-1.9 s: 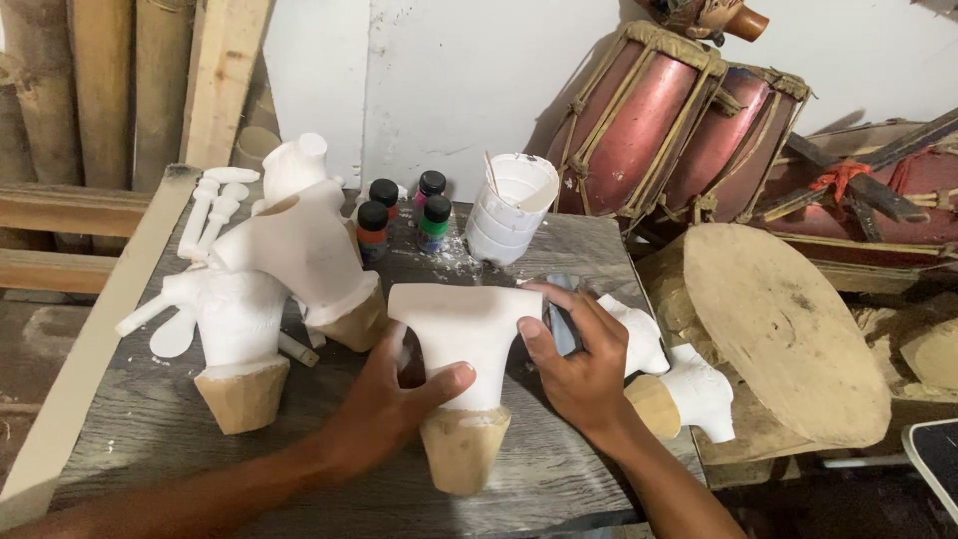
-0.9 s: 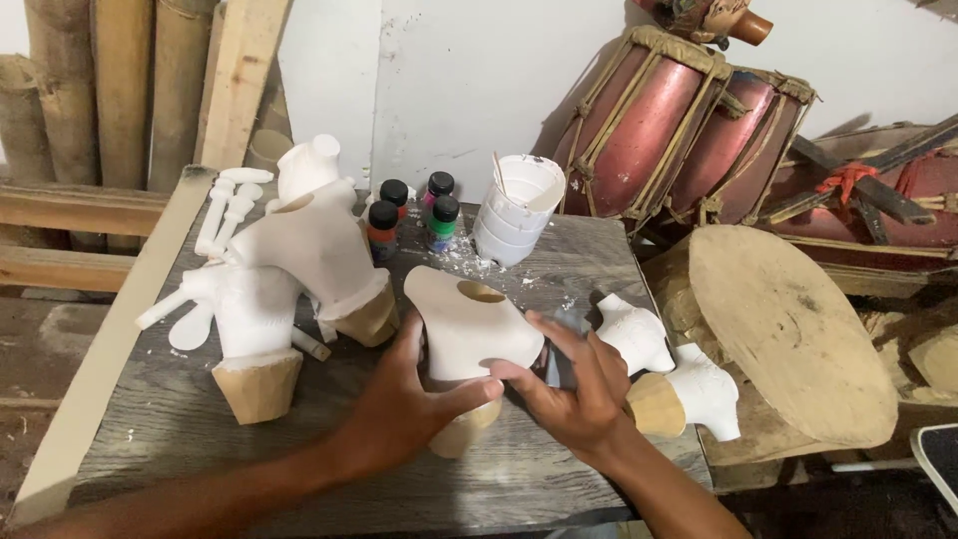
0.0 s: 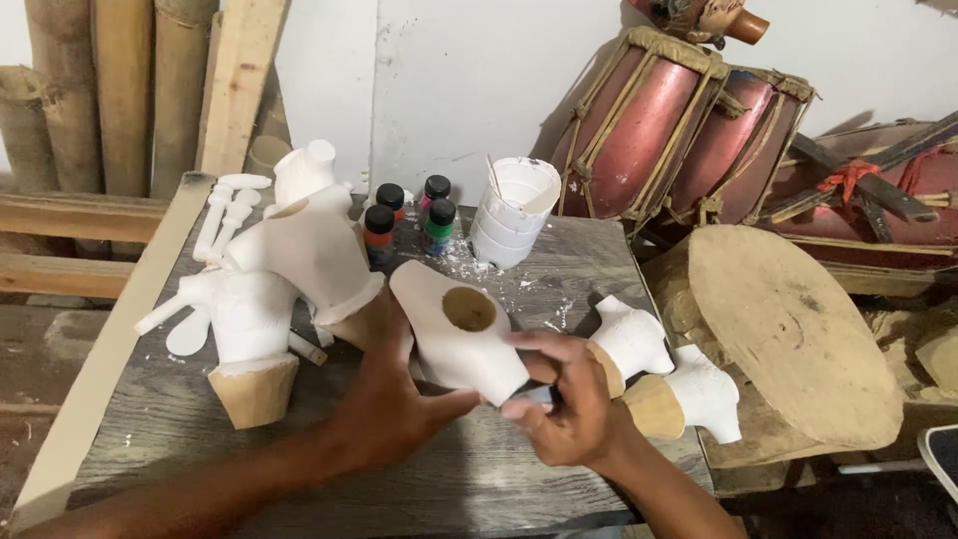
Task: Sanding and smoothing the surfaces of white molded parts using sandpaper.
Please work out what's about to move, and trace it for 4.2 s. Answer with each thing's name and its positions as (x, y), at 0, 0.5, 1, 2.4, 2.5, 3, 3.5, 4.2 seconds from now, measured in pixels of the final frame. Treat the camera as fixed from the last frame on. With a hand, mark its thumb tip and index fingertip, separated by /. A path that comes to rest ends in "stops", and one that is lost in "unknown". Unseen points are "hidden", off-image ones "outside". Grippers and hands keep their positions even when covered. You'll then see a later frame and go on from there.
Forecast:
folded gray sandpaper: (536, 397) (537, 408) (539, 387) (535, 391) (525, 407) (533, 395) (532, 405) (524, 421)
left hand: (477, 390)/(433, 293) (473, 398)/(442, 304) (470, 394)/(438, 296) (473, 392)/(442, 314) (479, 389)/(449, 315) (473, 395)/(446, 313) (480, 403)/(452, 313) (476, 414)/(432, 319)
right hand: (507, 407)/(516, 342) (510, 415)/(522, 372) (528, 385)/(509, 356) (523, 404)/(509, 356) (505, 422)/(508, 370) (518, 402)/(508, 369) (515, 410)/(509, 384) (506, 428)/(515, 385)

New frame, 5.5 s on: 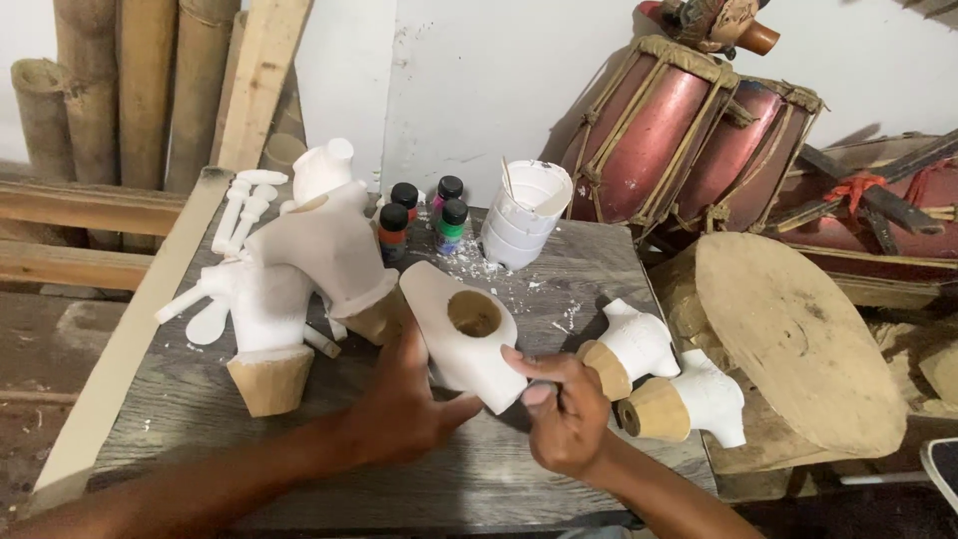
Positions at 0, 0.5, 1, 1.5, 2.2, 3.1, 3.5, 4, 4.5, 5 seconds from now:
white puppet torso with wooden base: (463, 337) (467, 322) (467, 327) (469, 328) (482, 321) (495, 355) (488, 342) (495, 366) (490, 347) (494, 359)
folded gray sandpaper: (542, 389) (548, 360) (563, 345) (565, 356) (591, 312) (580, 298) (568, 320) (559, 341) (536, 358) (521, 388)
left hand: (487, 388)/(462, 316) (487, 381)/(452, 298) (498, 388)/(444, 297) (491, 388)/(441, 295) (488, 364)/(449, 295) (503, 398)/(491, 295) (499, 376)/(471, 284) (483, 395)/(487, 312) (452, 404)/(477, 296) (474, 396)/(484, 307)
right hand: (528, 384)/(520, 372) (553, 362)/(521, 341) (562, 349)/(536, 338) (542, 378)/(534, 343) (578, 309)/(560, 302) (580, 300)/(569, 315) (568, 327)/(563, 308) (569, 345)/(560, 343) (537, 356)/(535, 364) (514, 399)/(519, 409)

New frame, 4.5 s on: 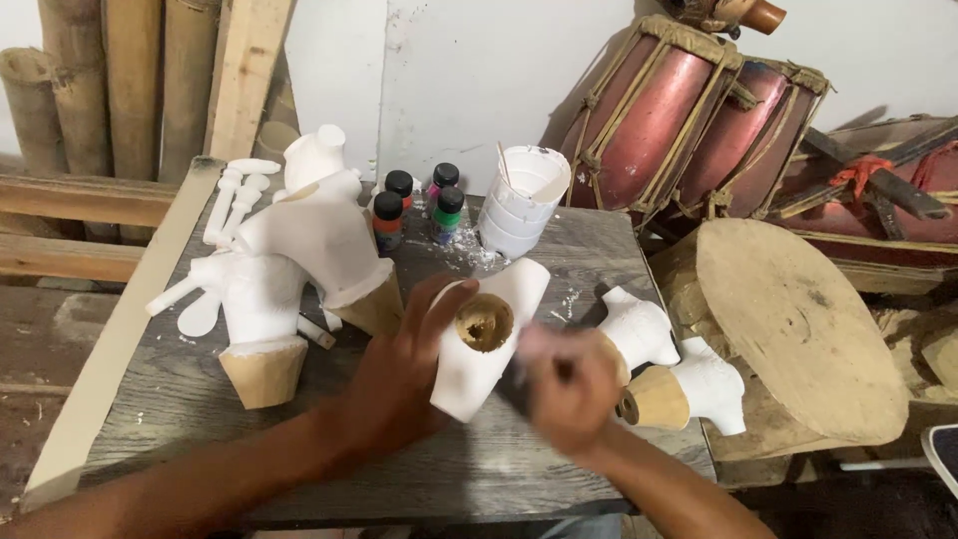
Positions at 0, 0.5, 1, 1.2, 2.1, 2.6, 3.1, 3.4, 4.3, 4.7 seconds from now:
folded gray sandpaper: (530, 350) (514, 381) (497, 414) (514, 391) (588, 293) (585, 266) (573, 275) (541, 317) (543, 396) (518, 320)
left hand: (445, 396)/(470, 286) (468, 388)/(477, 298) (491, 400)/(485, 299) (467, 398)/(480, 298) (445, 349)/(477, 264) (468, 328)/(483, 259) (440, 315)/(472, 264) (473, 327)/(479, 258) (476, 379)/(454, 277) (487, 371)/(471, 272)
right hand: (531, 348)/(529, 356) (507, 392)/(513, 402) (498, 426)/(468, 418) (542, 348)/(542, 347) (596, 266)/(592, 252) (580, 280)/(563, 281) (562, 296)/(553, 291) (551, 339)/(536, 264) (507, 399)/(515, 410) (525, 348)/(511, 339)

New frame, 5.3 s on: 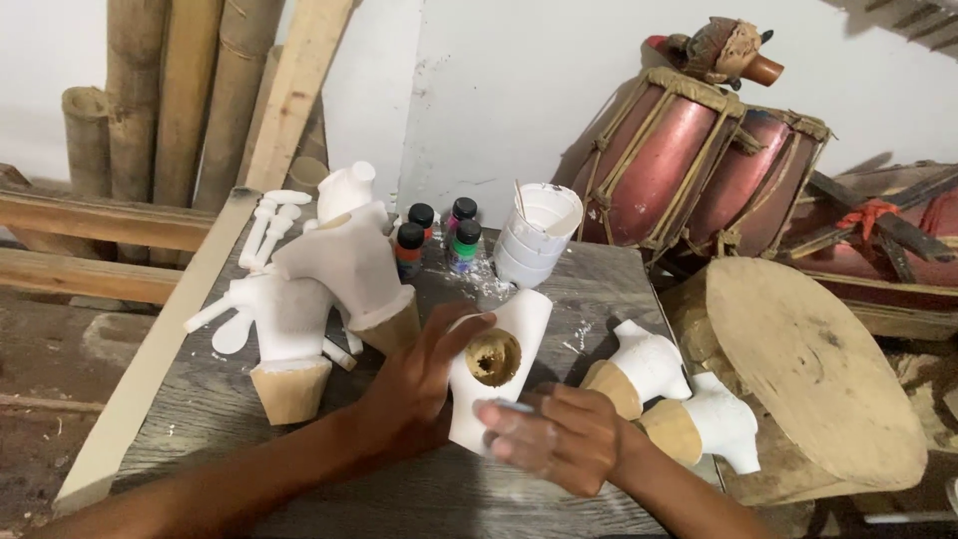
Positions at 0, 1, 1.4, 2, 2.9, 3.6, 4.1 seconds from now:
left hand: (484, 387)/(486, 317) (469, 391)/(488, 320) (446, 374)/(483, 315) (469, 377)/(478, 315) (463, 382)/(477, 309) (479, 388)/(481, 310) (470, 375)/(482, 320)
right hand: (497, 431)/(494, 439) (527, 355)/(528, 338) (539, 370)/(522, 348) (524, 409)/(512, 362) (520, 385)/(494, 362) (560, 355)/(527, 331) (546, 389)/(515, 371)

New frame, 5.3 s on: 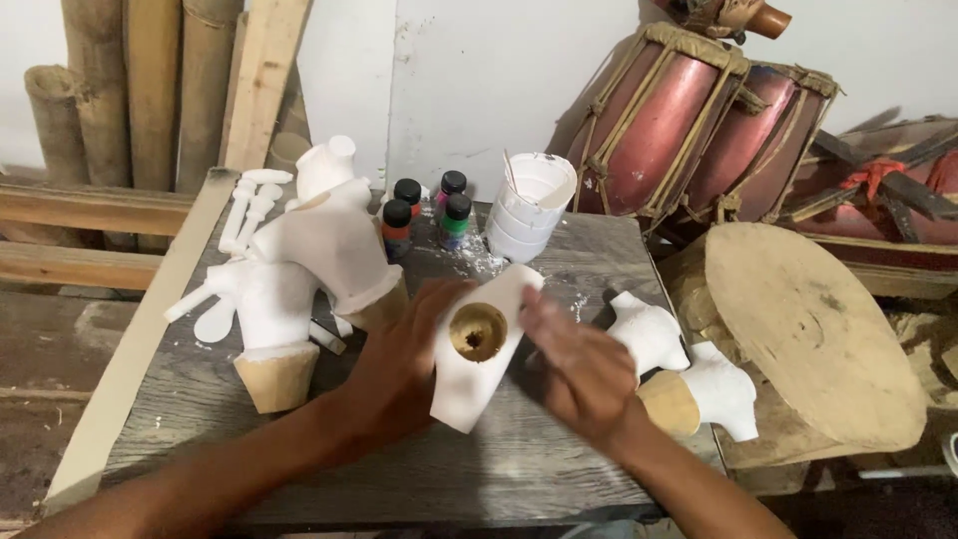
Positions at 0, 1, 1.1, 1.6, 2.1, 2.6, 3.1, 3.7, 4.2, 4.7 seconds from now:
white puppet torso with wooden base: (479, 347) (481, 335) (478, 335) (484, 324) (469, 290) (473, 288) (489, 283) (485, 302) (485, 311) (474, 301)
folded gray sandpaper: hidden (566, 282) (570, 279) (558, 317) (550, 309) (545, 319) (546, 293) (542, 307) (510, 354) (508, 339)
left hand: (481, 350)/(475, 285) (482, 355)/(476, 274) (491, 359)/(474, 266) (477, 346)/(479, 263) (483, 350)/(452, 241) (486, 348)/(444, 224) (484, 346)/(449, 245) (505, 383)/(460, 270) (506, 397)/(477, 305) (502, 382)/(459, 297)
right hand: (546, 345)/(519, 330) (589, 293)/(576, 261) (596, 290)/(580, 260) (536, 309)/(524, 290) (545, 315)/(523, 291) (539, 317)/(517, 288) (574, 309)/(544, 273) (543, 306)/(539, 304) (502, 359)/(501, 339) (494, 344)/(516, 328)

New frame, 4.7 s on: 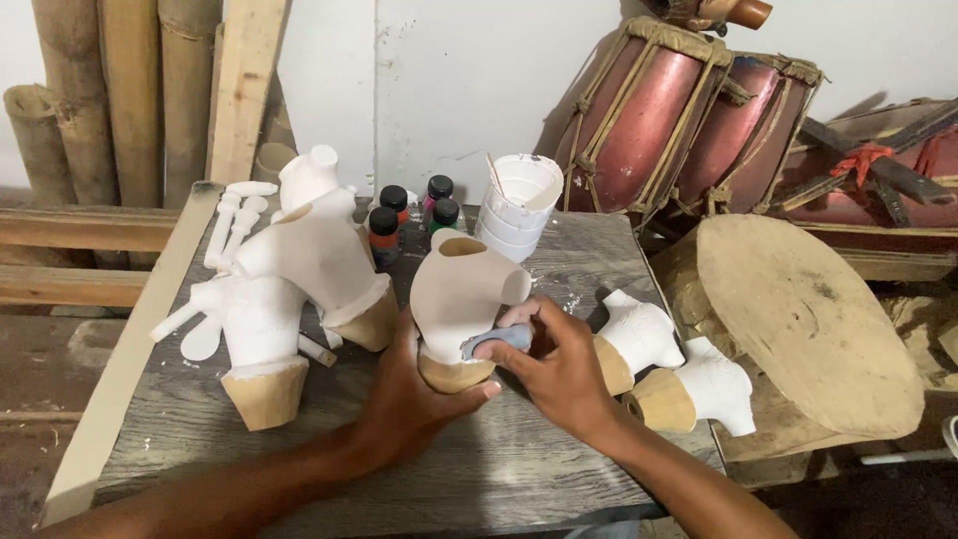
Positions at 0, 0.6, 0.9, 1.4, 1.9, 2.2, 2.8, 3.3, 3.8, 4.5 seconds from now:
white puppet torso with wooden base: (461, 304) (444, 307) (443, 304) (442, 308) (443, 305) (445, 308) (439, 300) stops
folded gray sandpaper: (497, 341) (484, 339) (472, 347) (476, 347) (482, 330) (469, 351) (471, 335) (460, 352) (470, 343) (471, 335)
left hand: (492, 385)/(446, 301) (492, 385)/(441, 295) (493, 384)/(443, 293) (495, 387)/(446, 298) (494, 386)/(442, 296) (492, 390)/(431, 297) (488, 382)/(418, 284) (486, 381)/(424, 280) (485, 385)/(423, 285) (484, 386)/(420, 276)
right hand: (482, 348)/(504, 331) (483, 339)/(486, 338) (487, 342)/(483, 340) (486, 344)/(496, 345) (482, 341)/(497, 339) (485, 340)/(484, 343) (479, 336)/(498, 337) (484, 340)/(481, 340) stops

